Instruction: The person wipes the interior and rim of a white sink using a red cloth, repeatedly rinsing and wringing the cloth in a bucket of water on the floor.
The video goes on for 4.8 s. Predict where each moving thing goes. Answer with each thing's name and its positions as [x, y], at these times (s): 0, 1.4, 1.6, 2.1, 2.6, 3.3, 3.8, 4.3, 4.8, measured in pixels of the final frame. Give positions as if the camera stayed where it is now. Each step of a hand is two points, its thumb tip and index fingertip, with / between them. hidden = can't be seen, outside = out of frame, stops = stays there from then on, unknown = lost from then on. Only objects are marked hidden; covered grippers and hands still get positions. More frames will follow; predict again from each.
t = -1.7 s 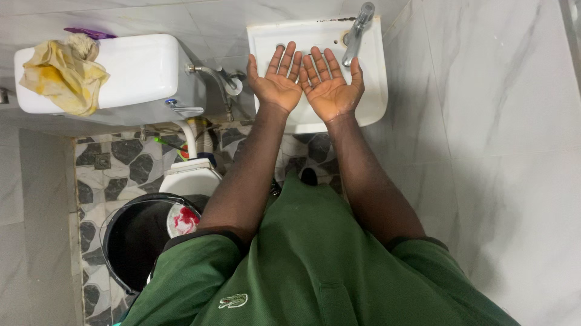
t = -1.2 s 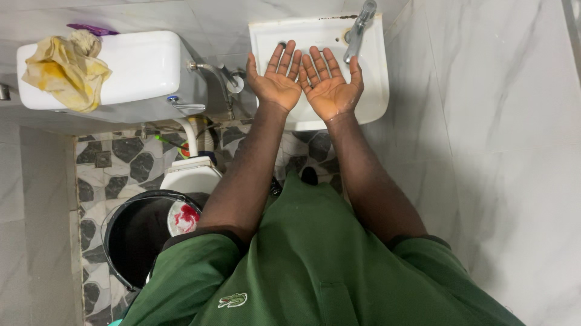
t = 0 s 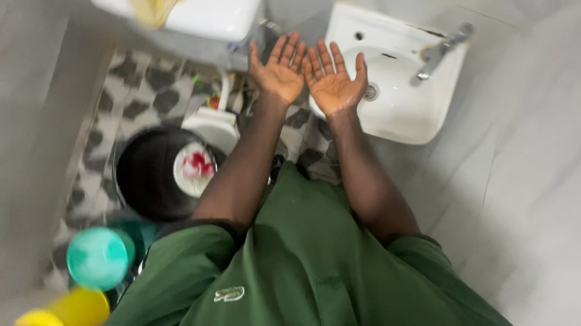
red cloth: [199, 165] [181, 170] [190, 168] [212, 170] [181, 172] [180, 177] [178, 173] [159, 169] [164, 167]
left hand: [252, 42]/[285, 34] [141, 200]/[164, 188] [150, 197]/[170, 187] [155, 189]/[174, 181] [182, 181]/[199, 179] [168, 175]/[184, 169] [181, 168]/[183, 168] [157, 159]/[161, 165] [171, 164]/[180, 165]
right hand: [362, 55]/[332, 42] [193, 166]/[199, 164] [197, 171]/[205, 168] [206, 181]/[214, 179] [185, 164]/[186, 165] [190, 153]/[182, 163] [177, 162]/[175, 173] [168, 156]/[166, 164] [155, 152]/[163, 154]

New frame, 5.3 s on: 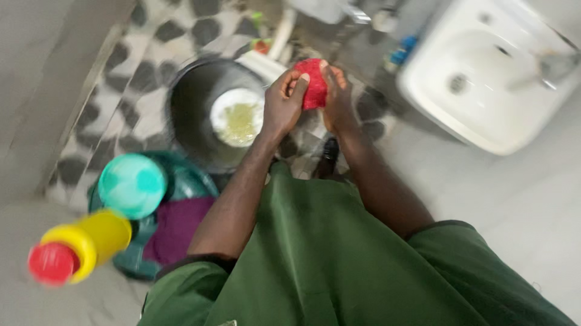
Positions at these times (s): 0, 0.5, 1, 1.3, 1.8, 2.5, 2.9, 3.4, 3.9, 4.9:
red cloth: [311, 82] [465, 88] [429, 88] [473, 82] [449, 102] [462, 110] [475, 128] [490, 148] [422, 113] [438, 38]
left hand: [307, 76]/[309, 77] [427, 83]/[421, 79] [434, 85]/[428, 85] [437, 91]/[432, 87] [441, 82]/[447, 79] [439, 84]/[447, 80] [440, 88]/[447, 82] [428, 96]/[432, 95] [422, 81]/[428, 79] [420, 49]/[429, 31]
right hand: [328, 69]/[319, 68] [497, 75]/[488, 85] [423, 86]/[422, 77] [468, 85]/[478, 89] [435, 111]/[436, 109] [441, 121]/[447, 108] [402, 111]/[410, 90] [461, 154]/[481, 148] [411, 129]/[423, 113] [399, 55]/[427, 28]

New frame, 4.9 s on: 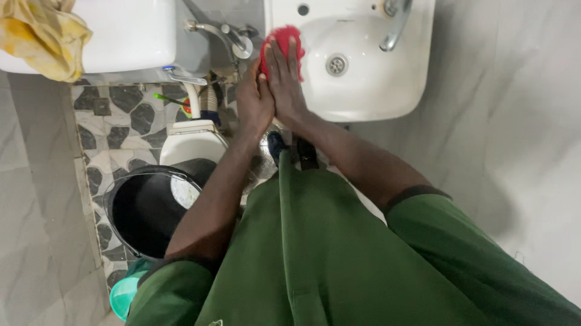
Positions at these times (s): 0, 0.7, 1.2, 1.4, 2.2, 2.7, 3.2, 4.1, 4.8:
red cloth: [283, 50] [339, 8] [293, 52] [335, 74] [335, 65] [271, 62] [311, 15] [288, 27] [346, 79]
left hand: [262, 74]/[260, 57] [266, 75]/[264, 61] [273, 79]/[270, 66] [276, 86]/[267, 68] [269, 91]/[267, 69] [255, 89]/[254, 68] [267, 86]/[263, 68] [280, 91]/[278, 73] [281, 90]/[269, 68]
right hand: [266, 79]/[266, 50] [340, 23]/outside [286, 91]/[294, 57] [319, 106]/[311, 83] [317, 87]/[330, 57] [255, 88]/[261, 52] [312, 30]/[307, 7] outside/[297, 8] [340, 69]/[353, 70]

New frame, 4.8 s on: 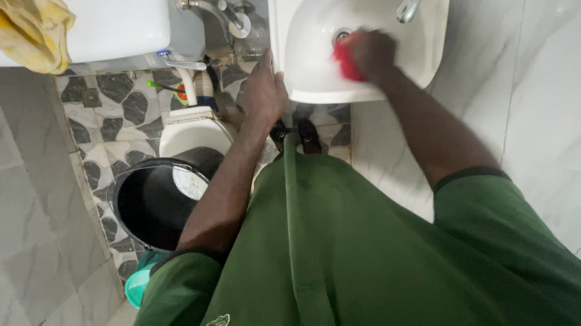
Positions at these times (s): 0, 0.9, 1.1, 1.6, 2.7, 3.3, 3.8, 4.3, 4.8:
red cloth: [349, 60] [387, 37] [363, 60] [318, 77] [245, 107] [217, 185] [240, 168] [250, 183] [229, 194]
left hand: [280, 73]/[266, 48] [277, 80]/[266, 59] [276, 85]/[259, 56] [272, 80]/[245, 60] [231, 163]/[233, 161] [239, 195]/[245, 198] [206, 213]/[212, 200] [197, 216]/[209, 197] [192, 187]/[210, 170]
right hand: [342, 48]/[356, 49] [358, 67]/[372, 37] [327, 77]/[338, 79] [307, 100]/[309, 87] [239, 115]/[227, 99] [215, 188]/[213, 178] [240, 179]/[238, 173] [235, 190]/[241, 191] [213, 180]/[211, 188]

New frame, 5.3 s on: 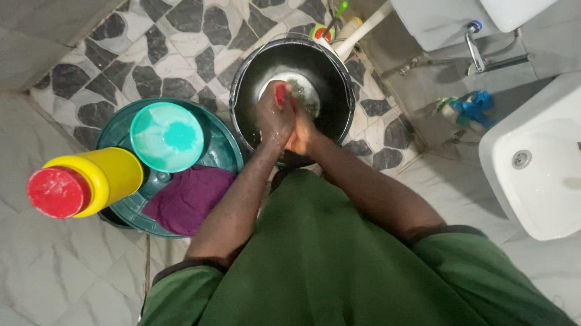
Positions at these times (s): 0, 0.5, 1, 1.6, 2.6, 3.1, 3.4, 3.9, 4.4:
red cloth: [283, 96] [305, 87] [351, 89] [520, 183] outside [551, 202] outside [537, 205] [479, 136]
left hand: [288, 89]/[286, 89] [311, 82]/[306, 57] [345, 59]/[351, 67] [478, 145]/[479, 146] [478, 155]/[468, 148] [476, 154]/[478, 148] [476, 156]/[474, 152] [481, 150]/[467, 145] [494, 132]/[489, 132]
right hand: [298, 96]/[269, 111] [306, 72]/[294, 75] [375, 71]/[361, 69] [555, 197]/[526, 171] [572, 176]/outside [523, 192]/[555, 199] outside [515, 198]/[545, 198] [454, 130]/[455, 133]

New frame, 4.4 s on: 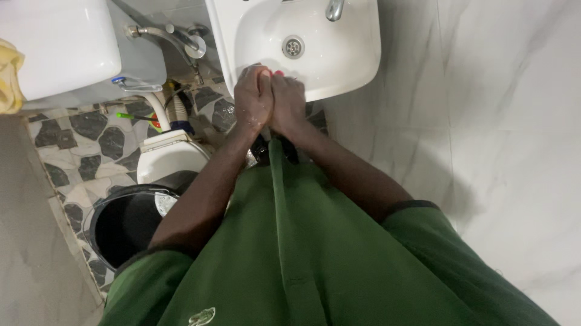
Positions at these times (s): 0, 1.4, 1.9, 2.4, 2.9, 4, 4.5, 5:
red cloth: [279, 74] [328, 40] [253, 55] [222, 32] outside [289, 58] [229, 61] [332, 60]
left hand: [266, 72]/[269, 71] [257, 84]/[239, 54] [228, 72]/[236, 62] [198, 59]/[225, 57] [231, 68]/[234, 62] [237, 81]/[236, 77] [218, 77]/[228, 78] [243, 76]/[238, 81]
right hand: [260, 94]/[268, 90] [315, 58]/[325, 38] [240, 73]/[263, 46] [228, 58]/[213, 27] [304, 18]/outside [283, 64]/[293, 60] [243, 83]/[223, 62] [320, 83]/[327, 62]

